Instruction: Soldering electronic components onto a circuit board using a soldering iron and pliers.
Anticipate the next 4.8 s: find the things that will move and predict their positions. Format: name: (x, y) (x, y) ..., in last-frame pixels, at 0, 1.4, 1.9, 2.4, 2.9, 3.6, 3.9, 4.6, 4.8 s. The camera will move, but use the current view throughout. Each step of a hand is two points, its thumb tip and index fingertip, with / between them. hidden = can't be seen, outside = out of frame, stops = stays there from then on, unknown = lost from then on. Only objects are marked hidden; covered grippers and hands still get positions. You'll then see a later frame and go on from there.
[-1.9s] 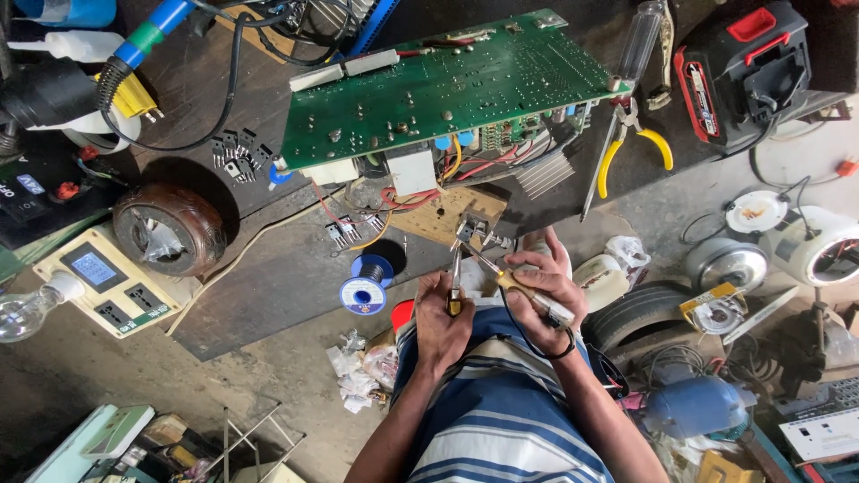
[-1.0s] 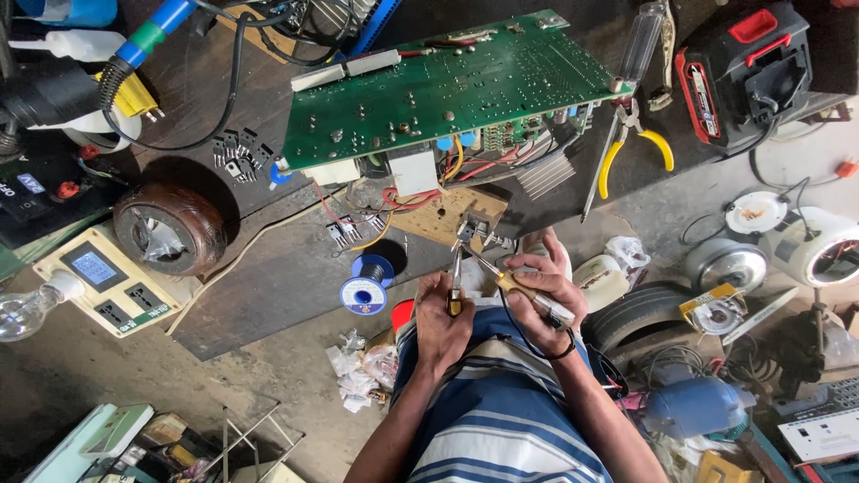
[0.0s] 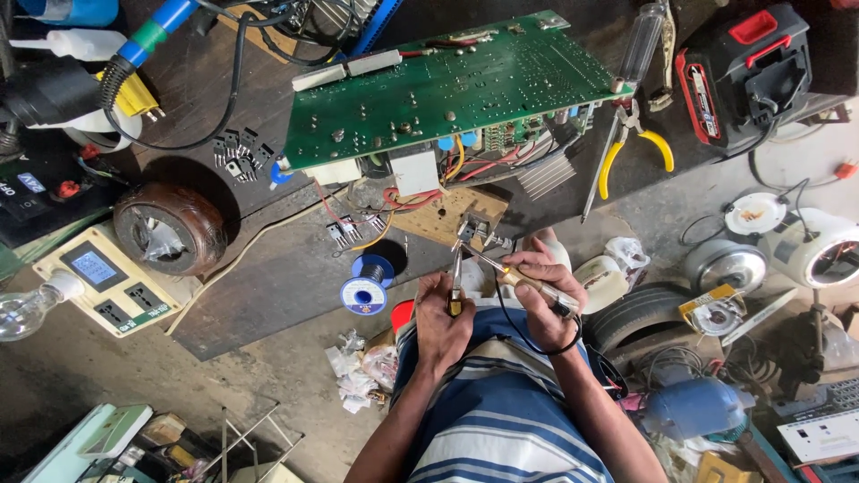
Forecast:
wooden-handled soldering iron: (525, 283) (525, 282) (525, 282) (526, 281) (536, 286) (540, 286) (543, 288) (582, 291) (595, 289)
right hand: (515, 286)/(520, 274) (519, 284)/(522, 271) (519, 285)/(522, 273) (519, 285)/(522, 274) (530, 291)/(532, 278) (537, 294)/(538, 278) (540, 296)/(540, 278) (579, 301)/(581, 283) (594, 299)/(597, 280)

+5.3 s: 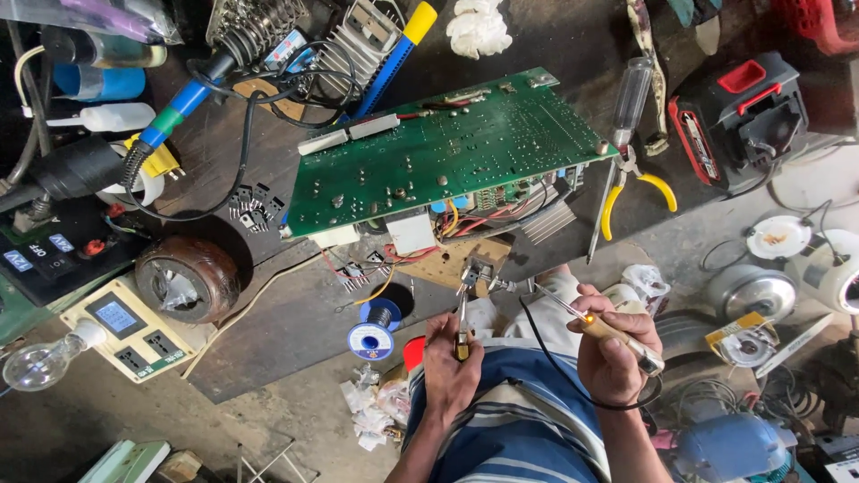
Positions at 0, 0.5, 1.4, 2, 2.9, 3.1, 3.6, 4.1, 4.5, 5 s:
wooden-handled soldering iron: (605, 333) (600, 330) (599, 324) (599, 325) (584, 334) (568, 340) (523, 358) (532, 380) (509, 381) (455, 382)
yellow-green handled needle-nose pliers: (462, 329) (463, 329) (462, 328) (463, 328) (445, 344) (427, 361) (395, 389) (422, 417) (431, 389) (412, 402)
left hand: (472, 342)/(465, 348) (473, 343)/(461, 352) (473, 335)/(466, 340) (473, 335)/(465, 344) (461, 347)/(458, 351) (446, 363)/(442, 374) (416, 390)/(417, 392) (424, 434)/(442, 450) (418, 395)/(443, 399) (409, 411)/(428, 428)
right hand: (608, 345)/(609, 324) (602, 341)/(602, 321) (601, 334)/(599, 314) (599, 335)/(597, 315) (586, 344)/(583, 323) (571, 350)/(568, 331) (524, 373)/(522, 352) (541, 387)/(529, 372) (514, 386)/(507, 378) (455, 391)/(454, 371)

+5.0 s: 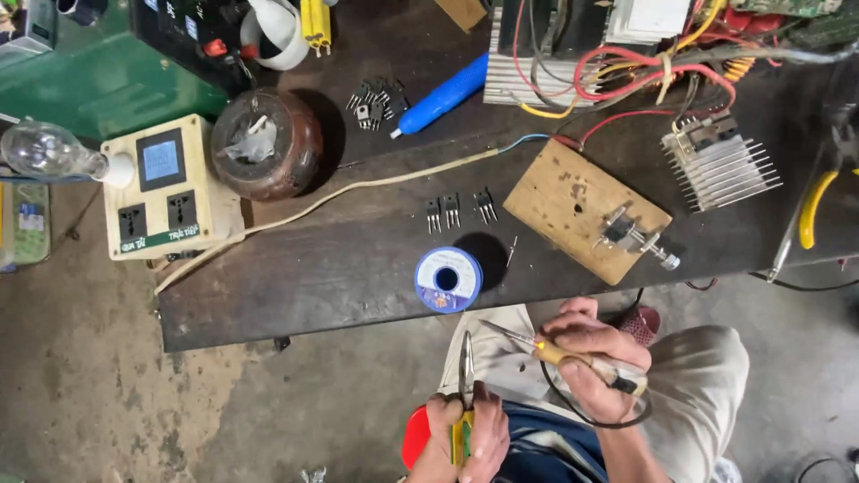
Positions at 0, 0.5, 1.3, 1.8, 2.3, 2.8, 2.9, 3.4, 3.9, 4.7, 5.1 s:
wooden-handled soldering iron: (564, 358) (552, 347) (552, 346) (552, 345) (550, 346) (550, 345) (549, 344) (548, 342) (749, 404) (824, 231) (806, 223)
yellow-green handled needle-nose pliers: (466, 397) (465, 386) (465, 388) (466, 389) (462, 386) (463, 386) (463, 386) (462, 385) (536, 386) (583, 309) (597, 293)
left hand: (457, 410)/(477, 453) (462, 396)/(481, 438) (460, 393)/(479, 445) (462, 392)/(476, 446) (457, 393)/(473, 446) (457, 392)/(472, 446) (458, 391)/(471, 443) (458, 388)/(468, 439) (563, 389)/(555, 400) (603, 315)/(580, 331) (620, 296)/(609, 310)
right hand: (564, 369)/(563, 346) (547, 357)/(547, 334) (545, 354)/(547, 332) (548, 353)/(549, 330) (546, 354)/(548, 332) (546, 353)/(548, 332) (546, 351)/(548, 330) (547, 351)/(547, 329) (762, 421)/(745, 390) (837, 233)/(812, 227) (804, 227)/(803, 213)

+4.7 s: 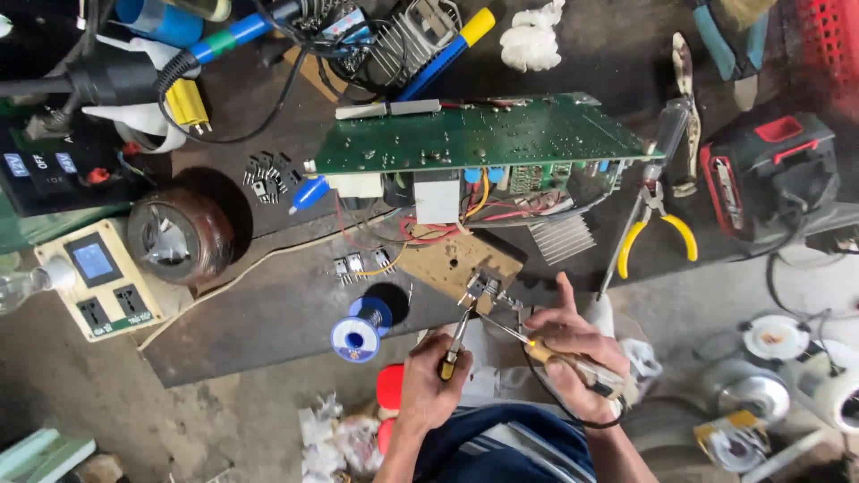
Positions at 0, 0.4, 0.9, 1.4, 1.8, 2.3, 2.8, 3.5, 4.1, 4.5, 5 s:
wooden-handled soldering iron: (550, 357) (546, 345) (541, 337) (538, 335) stops
left hand: (466, 355)/(452, 365) (473, 345)/(466, 356) (472, 340)/(461, 355) (471, 337)/(464, 351) (471, 337)/(464, 349) (470, 339)/(462, 353) (470, 338)/(461, 351) (469, 341)/(458, 355) (467, 344)/(449, 360) stops
right hand: (552, 364)/(549, 349) (544, 349)/(547, 335) (532, 348)/(535, 331) (530, 343)/(534, 326) stops

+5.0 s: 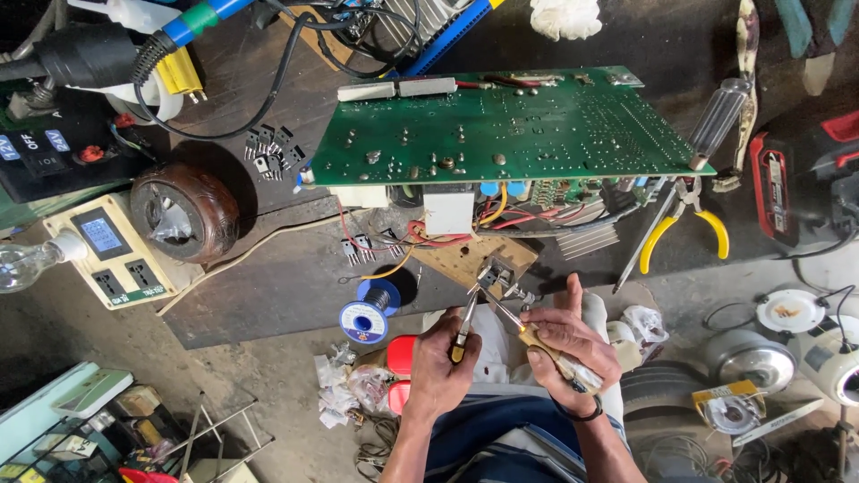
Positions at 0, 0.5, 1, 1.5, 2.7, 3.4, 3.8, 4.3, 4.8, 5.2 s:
wooden-handled soldering iron: (540, 346) (551, 348) (557, 348) (558, 348) (559, 349) (558, 348) (559, 349) (559, 349) (558, 355) (556, 363)
yellow-green handled needle-nose pliers: (462, 334) (462, 333) (463, 331) (462, 332) (462, 334) (462, 333) (463, 333) (464, 337) (354, 392) (290, 280)
left hand: (471, 337)/(451, 352) (472, 337)/(454, 350) (472, 336)/(456, 351) (470, 337)/(457, 349) (470, 338)/(454, 352) (469, 340)/(457, 352) (469, 343)/(465, 347) (470, 347)/(467, 319) (365, 379)/(360, 370) (299, 292)/(271, 290)
right hand: (531, 350)/(537, 335) (548, 354)/(552, 340) (556, 356)/(561, 344) (557, 356)/(562, 345) (559, 354)/(562, 340) (559, 354)/(561, 342) (559, 356)/(563, 344) (562, 355)/(562, 343) (558, 360)/(562, 349) (555, 368)/(558, 355)

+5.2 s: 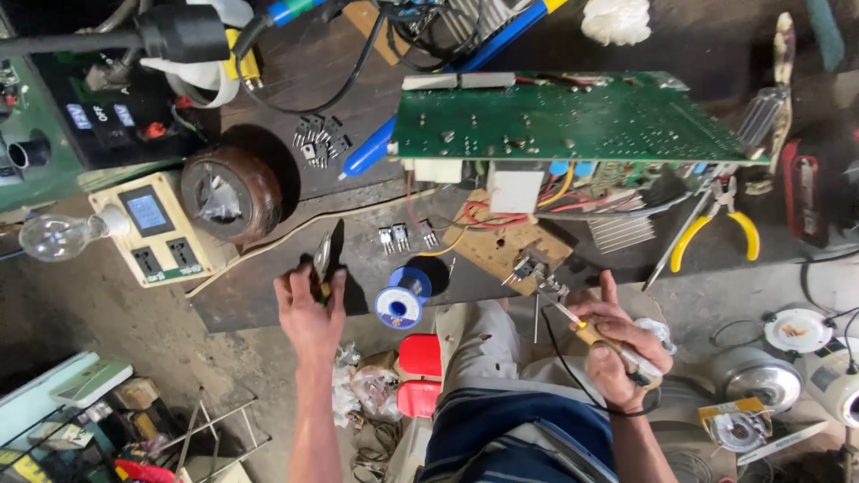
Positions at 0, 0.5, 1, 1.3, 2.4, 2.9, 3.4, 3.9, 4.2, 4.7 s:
wooden-handled soldering iron: (600, 343) (590, 349) (570, 390) (556, 400) (581, 349) (523, 426) (503, 417) (496, 403) (479, 391) (355, 371)
blue solder spool: (401, 301) (401, 301) (401, 301) (401, 301) (360, 293) (363, 299) stops
short piece of solder wire: (452, 266) (452, 266) (452, 266) (452, 266) (452, 266) (456, 278) (452, 298) stops
left hand: (339, 274)/(312, 269) (348, 265)/(317, 254) (335, 288)/(311, 277) (459, 375)/(461, 370) (414, 334)/(408, 329) (453, 344)/(449, 327) (449, 340)/(448, 333) (448, 341)/(447, 334) (444, 384)/(447, 378) (377, 384)/(381, 369)
right hand: (600, 348)/(601, 337) (587, 355)/(591, 342) (570, 404)/(568, 386) (555, 429)/(558, 400) (581, 339)/(570, 330) (504, 427)/(509, 433) (482, 411)/(489, 424) (476, 398)/(481, 406) (475, 399)/(467, 397) (433, 391)/(427, 381)

